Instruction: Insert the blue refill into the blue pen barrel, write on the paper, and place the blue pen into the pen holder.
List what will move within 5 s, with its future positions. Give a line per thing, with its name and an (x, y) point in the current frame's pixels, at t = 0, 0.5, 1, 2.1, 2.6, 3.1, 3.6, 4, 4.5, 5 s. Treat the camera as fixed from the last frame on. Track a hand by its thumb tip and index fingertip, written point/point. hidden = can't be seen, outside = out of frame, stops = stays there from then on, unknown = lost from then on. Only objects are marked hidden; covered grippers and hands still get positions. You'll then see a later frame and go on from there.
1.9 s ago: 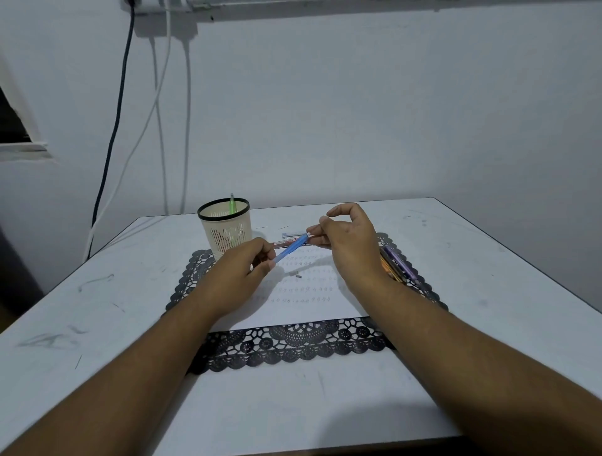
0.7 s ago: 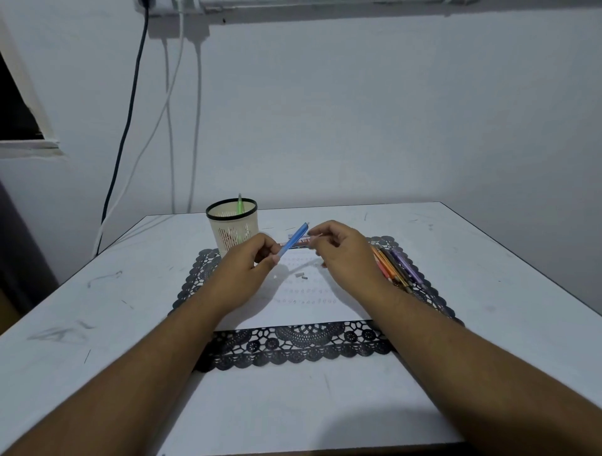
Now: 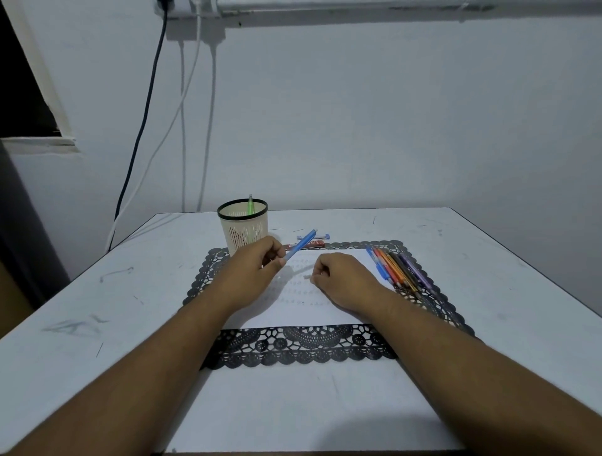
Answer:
small silver pen cap: (308, 277) (308, 277) (308, 277) (308, 277) (308, 277) (309, 277) (320, 254) (329, 235) stops
right hand: (312, 274)/(315, 279) (336, 240)/(326, 238) (327, 231)/(324, 232) (326, 230)/(325, 230) (330, 232)/(323, 227) (309, 273)/(307, 270) (327, 258)/(323, 262) (335, 238)/(326, 230) (335, 235)/(328, 233) (336, 233)/(328, 235)

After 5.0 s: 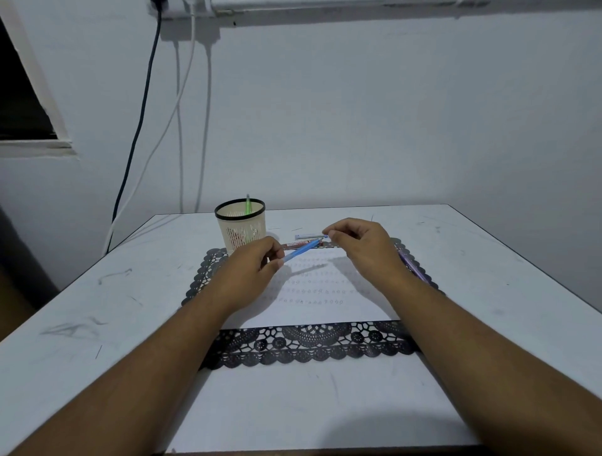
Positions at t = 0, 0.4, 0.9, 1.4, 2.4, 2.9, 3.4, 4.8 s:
blue mechanical pen with grey grip: (297, 252) (301, 254) (316, 235) (335, 238) stops
small silver pen cap: (326, 236) (329, 223) (332, 205) (361, 208) stops
left hand: (282, 259)/(285, 262) (285, 260)/(287, 263) (299, 265)/(302, 262) (306, 268)/(305, 272) (307, 270)/(307, 276) (308, 268)/(309, 275) (304, 265)/(302, 271) (306, 272)/(310, 277)
right hand: (333, 232)/(326, 233) (323, 238)/(316, 237) (321, 226)/(313, 223) (360, 205)/(349, 226) (359, 207)/(356, 228) (360, 206)/(354, 226) (360, 207)/(355, 225) (359, 208)/(362, 227)

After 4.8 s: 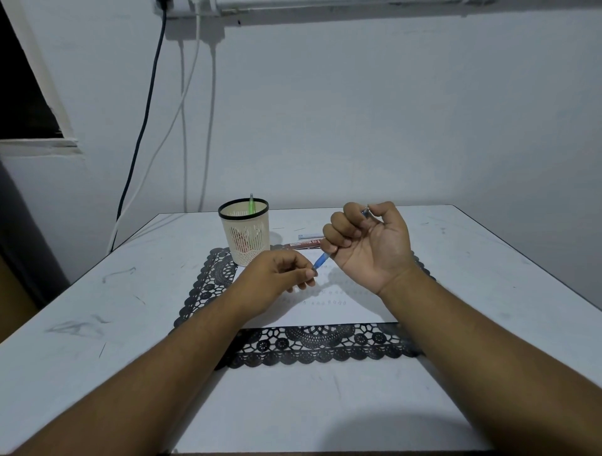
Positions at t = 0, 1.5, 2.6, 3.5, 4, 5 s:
blue mechanical pen with grey grip: (340, 241) (338, 242) (343, 238) (340, 232) (400, 218) (387, 268)
small silver pen cap: (368, 211) (365, 211) (374, 207) (373, 203) (437, 202) (414, 241)
left hand: (309, 272)/(313, 277) (309, 274)/(308, 277) (310, 273)/(314, 271) (307, 261)/(310, 263) (291, 267)/(297, 266) (319, 307)/(317, 272)
right hand: (363, 208)/(366, 228) (362, 210)/(365, 228) (371, 206)/(368, 225) (346, 210)/(348, 221) (364, 228)/(361, 227) (361, 295)/(367, 292)

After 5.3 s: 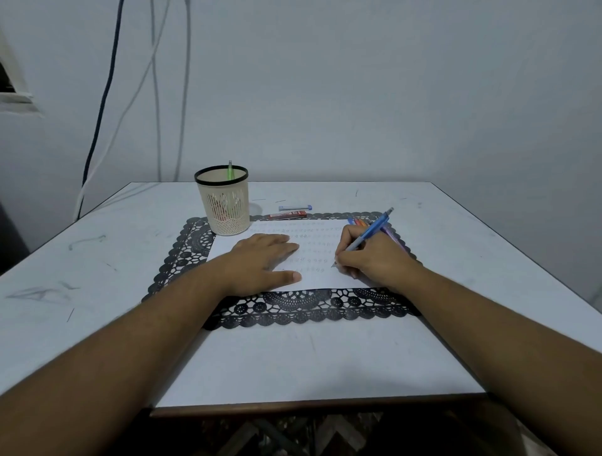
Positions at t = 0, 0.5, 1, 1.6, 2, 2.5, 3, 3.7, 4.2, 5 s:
blue mechanical pen with grey grip: (364, 236) (367, 237) (371, 236) (369, 237) (372, 236) (373, 235) (375, 236) (377, 234) (375, 235) (371, 208)
small silver pen cap: (390, 211) (392, 211) (397, 210) (394, 210) (397, 209) (397, 207) (398, 207) (399, 206) (398, 206) (407, 189)
left hand: (297, 274)/(296, 242) (298, 273)/(297, 242) (298, 274)/(297, 242) (297, 273)/(297, 242) (298, 274)/(297, 242) (298, 274)/(297, 242) (298, 273)/(297, 242) (298, 274)/(297, 241) (297, 274)/(297, 241) (274, 215)/(278, 200)
right hand: (340, 261)/(345, 258) (340, 263)/(348, 260) (346, 260)/(352, 259) (343, 261)/(351, 258) (347, 259)/(357, 259) (349, 260)/(359, 258) (350, 260)/(360, 259) (351, 259)/(363, 258) (351, 260)/(363, 260) (353, 214)/(339, 216)

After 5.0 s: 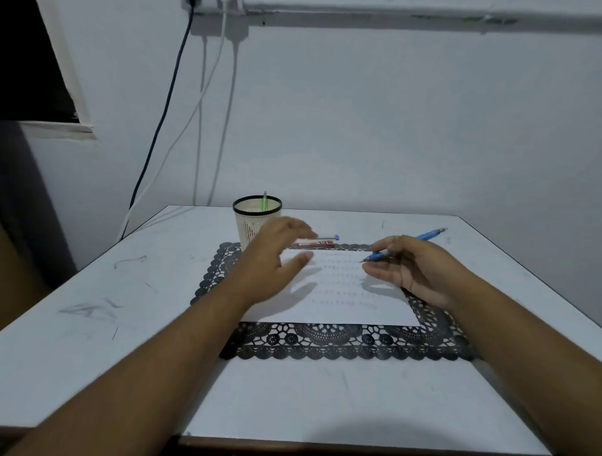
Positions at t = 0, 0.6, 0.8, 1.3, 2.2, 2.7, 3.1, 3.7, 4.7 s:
blue mechanical pen with grey grip: (404, 245) (311, 166) (276, 175) (262, 208) (240, 206) stops
blue mechanical pen with grey grip: (388, 262) (388, 262) (388, 262) (388, 262) (388, 262) (390, 269) (391, 273) (321, 273) (309, 283)
small silver pen cap: (442, 229) hidden hidden hidden (236, 198) stops
left hand: (308, 247)/(312, 233) (274, 237)/(224, 203) (270, 238)/(225, 210) (265, 241)/(229, 212) (318, 277)/(311, 263) (313, 285)/(307, 261) (314, 286)/(308, 263) (316, 277)/(319, 257) (300, 276)/(305, 278)
right hand: (384, 249)/(371, 251) (319, 154)/(315, 159) (278, 159)/(281, 152) (255, 188)/(262, 174) (326, 279)/(342, 289) (375, 245)/(381, 250) (392, 277)/(398, 271) (324, 275)/(330, 278) (329, 282)/(330, 286)

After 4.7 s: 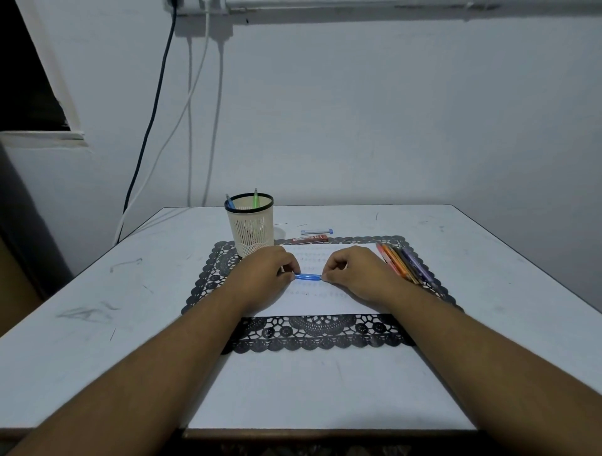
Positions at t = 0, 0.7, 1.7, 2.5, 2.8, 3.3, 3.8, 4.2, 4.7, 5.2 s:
red and clear refill case: (310, 240) (310, 240) (310, 240) (310, 240) (310, 240) (305, 240) (310, 240) (313, 227) (303, 247) (306, 243)
small silver pen cap: (324, 277) (317, 266) (315, 273) (315, 273) (315, 273) (315, 273) (315, 273) (315, 273) hidden hidden
left hand: (294, 271)/(299, 272) (296, 276)/(297, 276) (294, 277)/(296, 280) (288, 279)/(289, 278) (296, 278)/(298, 278) (300, 277)/(300, 273) (302, 278)/(301, 271) (303, 265)/(303, 250) (305, 254)/(304, 243) (304, 250)/(307, 244)
right hand: (323, 275)/(324, 279) (322, 262)/(317, 267) (337, 277)/(339, 280) (345, 257)/(341, 262) (343, 243)/(340, 249) (322, 235)/(318, 239) (322, 232)/(320, 236) (324, 224)/(320, 228) (311, 245)/(304, 250) (317, 241)/(310, 231)

